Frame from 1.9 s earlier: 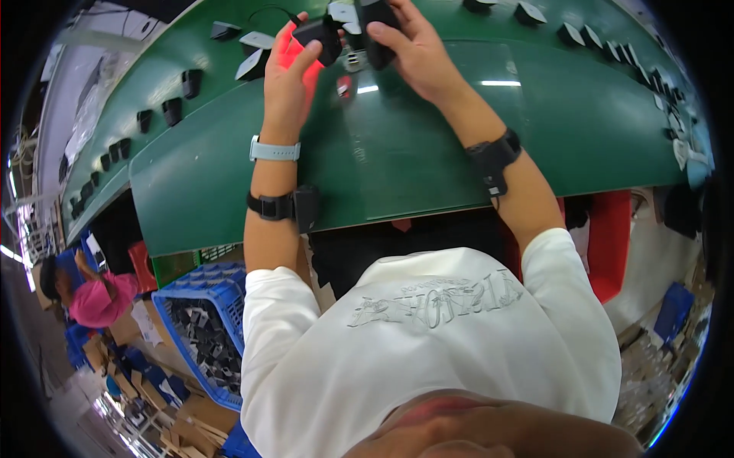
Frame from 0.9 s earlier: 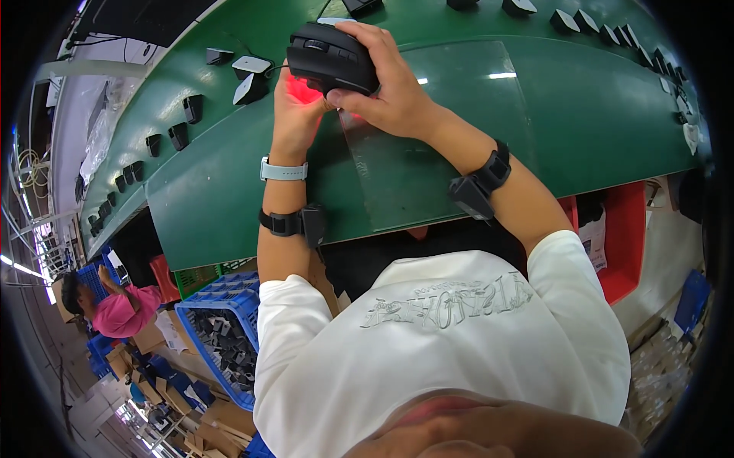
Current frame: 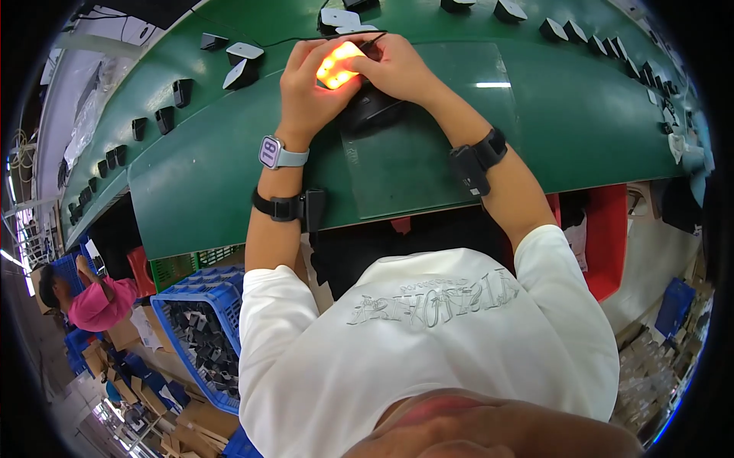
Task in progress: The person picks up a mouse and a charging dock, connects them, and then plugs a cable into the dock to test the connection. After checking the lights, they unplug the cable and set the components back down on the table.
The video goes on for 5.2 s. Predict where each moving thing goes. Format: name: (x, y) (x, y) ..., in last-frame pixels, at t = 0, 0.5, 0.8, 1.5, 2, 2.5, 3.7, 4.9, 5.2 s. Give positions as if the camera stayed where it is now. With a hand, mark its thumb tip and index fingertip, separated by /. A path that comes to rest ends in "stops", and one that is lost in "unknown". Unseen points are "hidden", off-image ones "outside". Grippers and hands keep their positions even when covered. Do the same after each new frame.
black charging dock with white base: (341, 64) (344, 69) (340, 69) (334, 70) (335, 69) (324, 62) (184, 106) stops
black charging dock with white base: (244, 54) (244, 54) (244, 54) (244, 54) (244, 54) (244, 54) (261, 35) (320, 58) (301, 46)
black charging cable: (373, 37) (366, 41) (364, 35) (363, 37) (363, 37) (363, 7) outside (375, 7) (374, 19)
left hand: (354, 74)/(345, 42) (359, 76)/(347, 45) (358, 74)/(345, 44) (351, 74)/(339, 45) (350, 73)/(336, 44) (356, 66)/(333, 38) (250, 51)/(228, 33) (343, 70)/(322, 39) (325, 51)/(300, 33)
right hand: (344, 63)/(334, 49) (351, 66)/(342, 51) (345, 63)/(338, 51) (344, 63)/(333, 52) (340, 60)/(330, 43) (353, 34)/(358, 40) (234, 47)/(240, 35) (348, 39)/(345, 33) (345, 42)/(345, 40)

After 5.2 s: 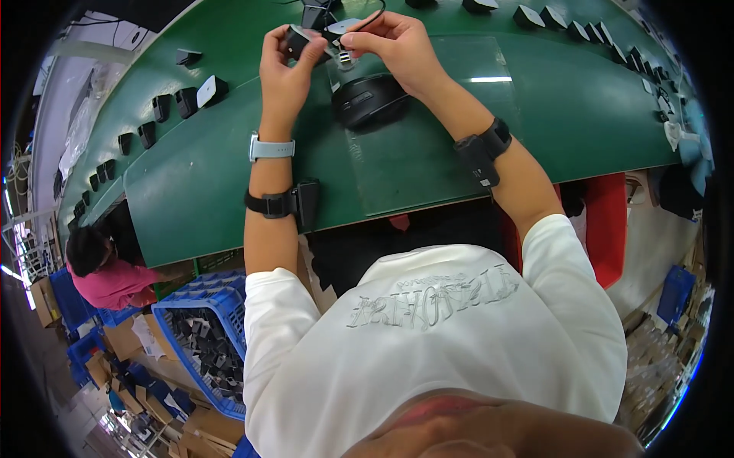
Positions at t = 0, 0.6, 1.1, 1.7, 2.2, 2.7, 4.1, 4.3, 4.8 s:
black wireless mouse: (370, 102) (370, 102) (371, 103) (369, 23) (366, 28) (360, 26) (368, 93) (381, 94) (381, 94)
black charging dock with white base: (302, 44) (324, 56) (297, 40) (335, 41) (327, 40) (330, 45) (315, 46) (343, 57) (353, 53)
black charging cable: (374, 14) (382, 14) (331, 2) (285, 3) (283, 4) (290, 4) (335, 13) (381, 11) (387, 12)
left hand: (327, 46)/(302, 29) (302, 39)/(329, 51) (283, 41)/(310, 29) (340, 56)/(313, 26) (335, 54)/(308, 25) (344, 63)/(320, 34) (333, 52)/(311, 27) (355, 66)/(345, 35) (360, 64)/(353, 34)
right hand: (347, 36)/(346, 35) (350, 46)/(352, 38) (377, 101)/(347, 55) (365, 25)/outside (366, 27)/(357, 4) (356, 41)/outside (368, 95)/(354, 55) (352, 62)/(346, 38) (355, 53)/(350, 37)

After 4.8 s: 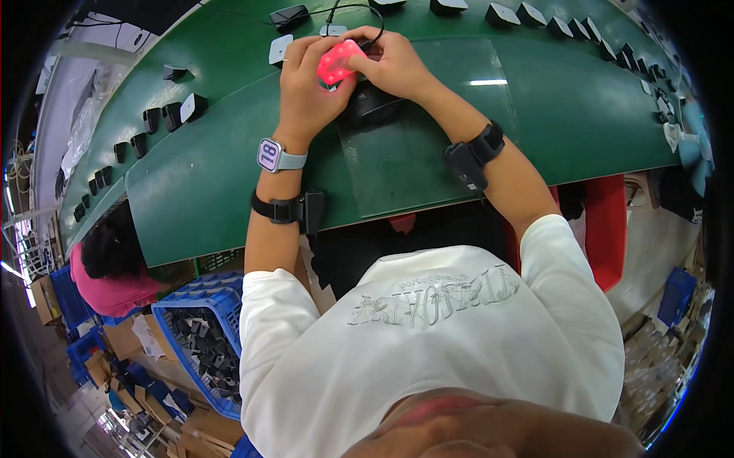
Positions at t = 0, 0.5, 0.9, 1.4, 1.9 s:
black charging dock with white base: (341, 62) (340, 57) (337, 50) (242, 53) (242, 53)
black charging dock with white base: (193, 108) (193, 108) (193, 108) (189, 106) (307, 30)
black charging cable: (376, 16) (343, 23) outside (374, 4) (373, 7)
left hand: (349, 72)/(340, 42) (348, 58)/(342, 42) (351, 62)/(330, 35) (207, 98)/(190, 88) (269, 36)/(281, 21)
right hand: (344, 60)/(339, 44) (355, 43)/(354, 41) (406, 5)/(403, 13) (388, 13)/(380, 13) (365, 29)/(355, 28)

